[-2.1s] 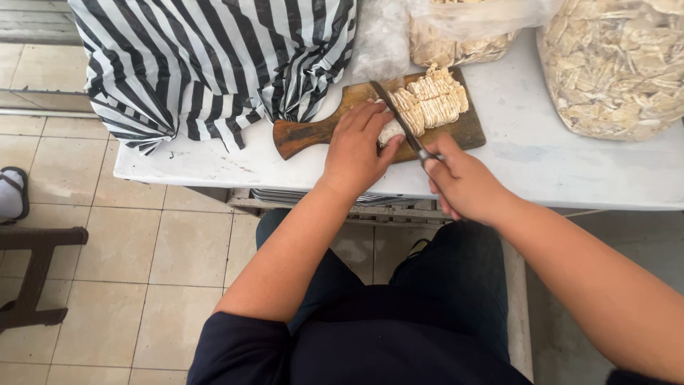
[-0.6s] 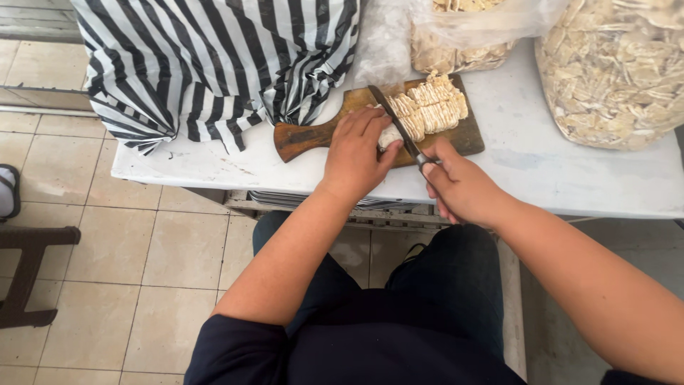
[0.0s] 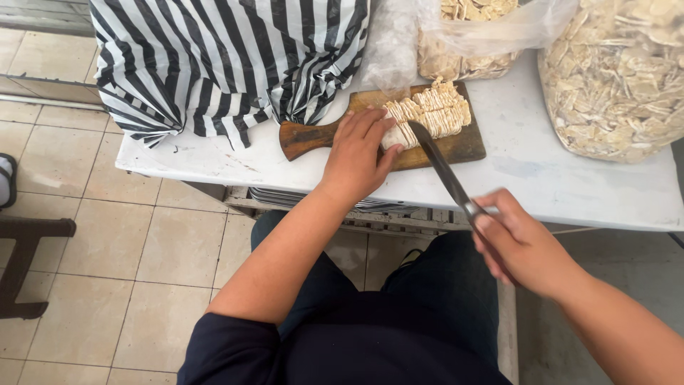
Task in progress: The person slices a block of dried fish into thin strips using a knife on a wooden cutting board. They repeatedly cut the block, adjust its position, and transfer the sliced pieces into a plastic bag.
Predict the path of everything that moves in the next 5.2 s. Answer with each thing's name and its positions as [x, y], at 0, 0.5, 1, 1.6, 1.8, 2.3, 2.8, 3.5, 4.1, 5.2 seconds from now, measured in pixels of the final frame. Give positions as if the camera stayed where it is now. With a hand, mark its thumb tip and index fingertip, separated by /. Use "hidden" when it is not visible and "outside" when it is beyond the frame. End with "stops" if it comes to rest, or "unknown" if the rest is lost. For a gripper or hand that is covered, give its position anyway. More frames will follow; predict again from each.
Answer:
knife with wooden handle: [460, 196] [429, 170] [448, 201] [430, 172] [424, 166] [446, 202] [432, 174] [419, 168] [439, 176] [452, 210]
right hand: [477, 219]/[470, 208] [447, 195]/[440, 185] [466, 222]/[462, 224] [448, 196]/[442, 187] [440, 188]/[435, 180] [463, 224]/[461, 224] [450, 198]/[443, 190] [432, 187]/[429, 181] [457, 200]/[452, 194] [473, 233]/[466, 230]

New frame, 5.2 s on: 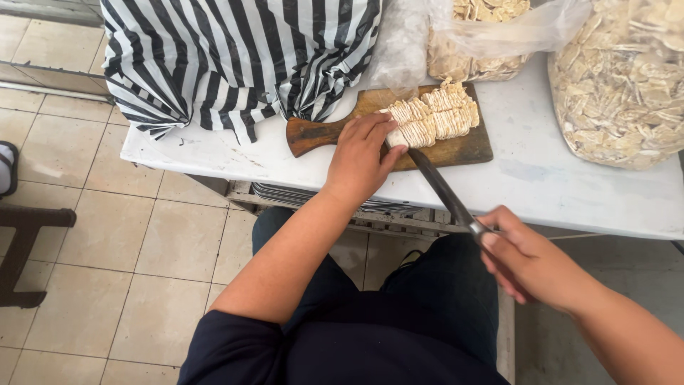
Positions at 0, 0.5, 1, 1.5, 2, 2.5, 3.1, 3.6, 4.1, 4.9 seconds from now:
knife with wooden handle: [461, 212] [439, 174] [430, 170] [441, 195] [441, 176] [425, 163] [467, 213] [432, 175] [414, 153] [437, 178]
right hand: [482, 235]/[474, 233] [456, 198]/[449, 189] [446, 194]/[440, 186] [456, 216]/[455, 216] [459, 201]/[452, 193] [440, 187]/[435, 180] [485, 232]/[476, 230] [450, 198]/[443, 190] [428, 178]/[424, 170] [456, 204]/[449, 194]

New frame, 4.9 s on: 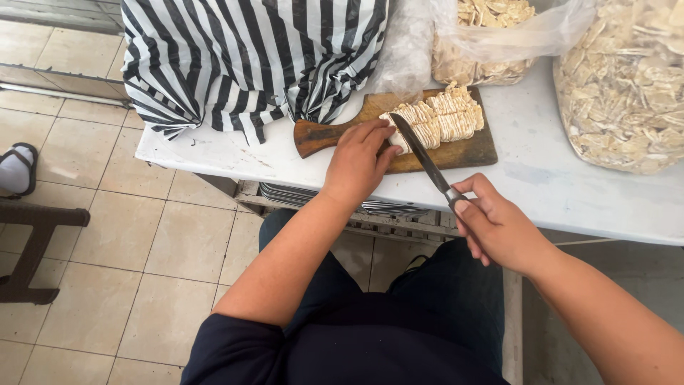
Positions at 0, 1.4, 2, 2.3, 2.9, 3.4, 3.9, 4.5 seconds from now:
knife with wooden handle: [439, 181] [451, 192] [432, 179] [411, 153] [472, 217] [432, 180] [410, 155] [471, 222]
right hand: [458, 206]/[451, 196] [470, 216]/[465, 211] [448, 203]/[445, 195] [426, 177]/[422, 172] [494, 239]/[482, 229] [447, 201]/[444, 194] [427, 179]/[423, 174] [490, 241]/[479, 236]

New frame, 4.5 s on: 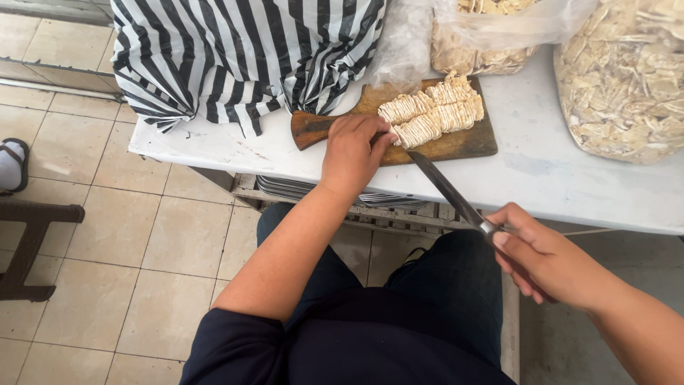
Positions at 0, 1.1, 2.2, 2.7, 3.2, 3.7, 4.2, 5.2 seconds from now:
knife with wooden handle: [471, 214] [414, 152] [445, 190] [425, 169] [449, 198] [478, 195] [468, 189] [494, 176]
pale sliced block of dried fish: [433, 112] [442, 109] [440, 106] [437, 106] [432, 111] [444, 113] [455, 105] [491, 95]
left hand: [393, 137]/[385, 129] [391, 134]/[387, 133] [390, 137]/[385, 136] [389, 137]/[384, 140] [388, 136]/[383, 139] [380, 133]/[382, 129] [402, 145]/[414, 126] [400, 123]/[382, 119]
right hand: [491, 233]/[479, 228] [428, 175]/[426, 167] [462, 210]/[456, 205] [443, 191]/[436, 185] [466, 220]/[458, 211] [502, 214]/[488, 208] [495, 209]/[480, 203] [518, 198]/[505, 190]

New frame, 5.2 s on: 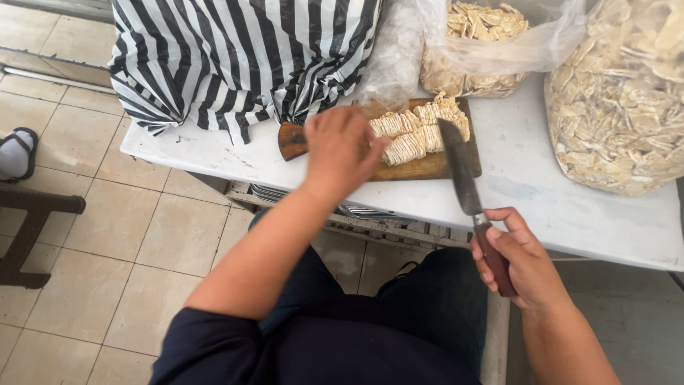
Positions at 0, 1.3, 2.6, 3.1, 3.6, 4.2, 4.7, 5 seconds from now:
knife with wooden handle: [472, 204] [539, 193] [506, 39] [508, 33] [532, 20] [536, 38] [546, 41] [528, 35]
wooden cutting board: [400, 139] [417, 165] [458, 3] outside outside [441, 13] [414, 174] [418, 170]
pale sliced block of dried fish: [420, 132] [420, 132] outside outside hidden hidden [496, 22] [496, 22]
left hand: [384, 145]/[368, 139] [356, 188]/[347, 157] [414, 1]/outside outside outside [363, 17]/outside [343, 179]/[340, 147] [348, 172]/[351, 143]
right hand: [493, 228]/[483, 219] [553, 226]/[549, 211] [537, 53]/[520, 50] [533, 46]/[522, 44] [555, 35]/[547, 37] [555, 47]/[552, 48] [553, 77]/[561, 61] [535, 72]/[540, 54]

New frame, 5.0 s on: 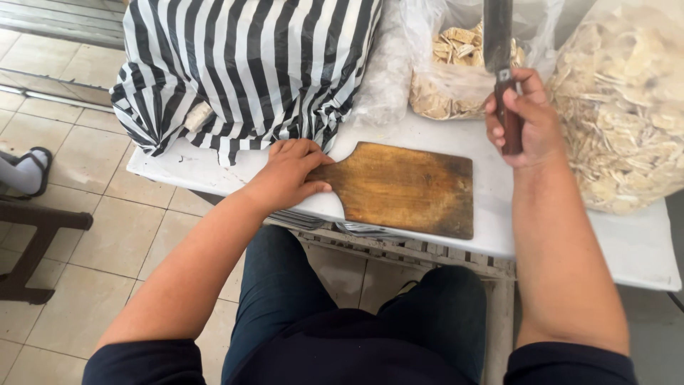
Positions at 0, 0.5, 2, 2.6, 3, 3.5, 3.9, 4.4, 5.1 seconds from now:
knife with wooden handle: [500, 59] [494, 84] [546, 54] [540, 60] stops
pale sliced block of dried fish: [470, 49] [470, 49] [470, 49] [501, 37] [497, 34] [502, 33] [521, 26] [520, 29] [507, 35]
left hand: [329, 189]/[332, 161] [395, 145]/[378, 139] [465, 36]/[467, 35] [465, 35]/[470, 26] [478, 19]/[462, 21] [478, 33]/[471, 19] [490, 73]/[483, 52] [484, 78]/[484, 51] [468, 38]/[484, 22]
right hand: [509, 94]/[513, 76] [513, 121]/[510, 93] [557, 101]/[554, 75] [553, 104]/[548, 77] stops

